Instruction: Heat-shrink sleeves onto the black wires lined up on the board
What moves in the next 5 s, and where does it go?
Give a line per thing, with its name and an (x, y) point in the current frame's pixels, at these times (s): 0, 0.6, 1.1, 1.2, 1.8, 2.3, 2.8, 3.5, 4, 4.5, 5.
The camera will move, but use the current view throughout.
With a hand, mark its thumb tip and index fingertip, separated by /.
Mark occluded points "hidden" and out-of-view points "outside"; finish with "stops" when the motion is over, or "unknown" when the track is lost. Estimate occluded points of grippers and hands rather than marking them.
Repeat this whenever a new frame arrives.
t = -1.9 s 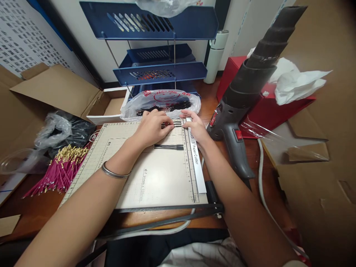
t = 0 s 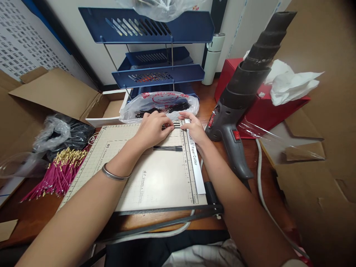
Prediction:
black wire with sleeve: hidden hidden hidden hidden hidden hidden hidden (172, 146) (170, 135) (170, 133) (170, 131)
left hand: (173, 127)/(172, 129) (173, 126)/(172, 129) (173, 126)/(173, 129) (173, 126)/(173, 128) (173, 126)/(172, 129) (173, 126)/(172, 129) (173, 127)/(172, 128) (176, 145)/(174, 147) (173, 134)/(172, 137) (173, 132)/(172, 135) (174, 130)/(172, 132)

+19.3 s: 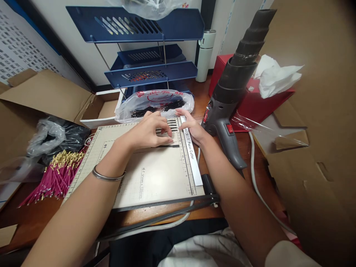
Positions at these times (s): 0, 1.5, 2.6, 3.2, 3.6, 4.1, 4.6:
black wire with sleeve: (169, 145) (168, 135) stops
left hand: (174, 141)/(170, 139) (172, 134)/(170, 136) stops

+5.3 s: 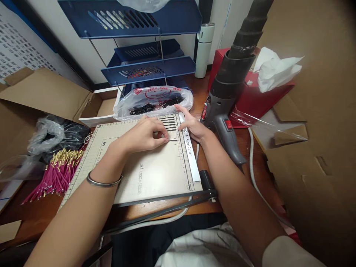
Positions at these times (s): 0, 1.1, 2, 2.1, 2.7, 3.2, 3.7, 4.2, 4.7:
black wire with sleeve: (166, 140) (166, 135) stops
left hand: (169, 140)/(167, 143) (168, 135)/(166, 137) (168, 134)/(166, 136) stops

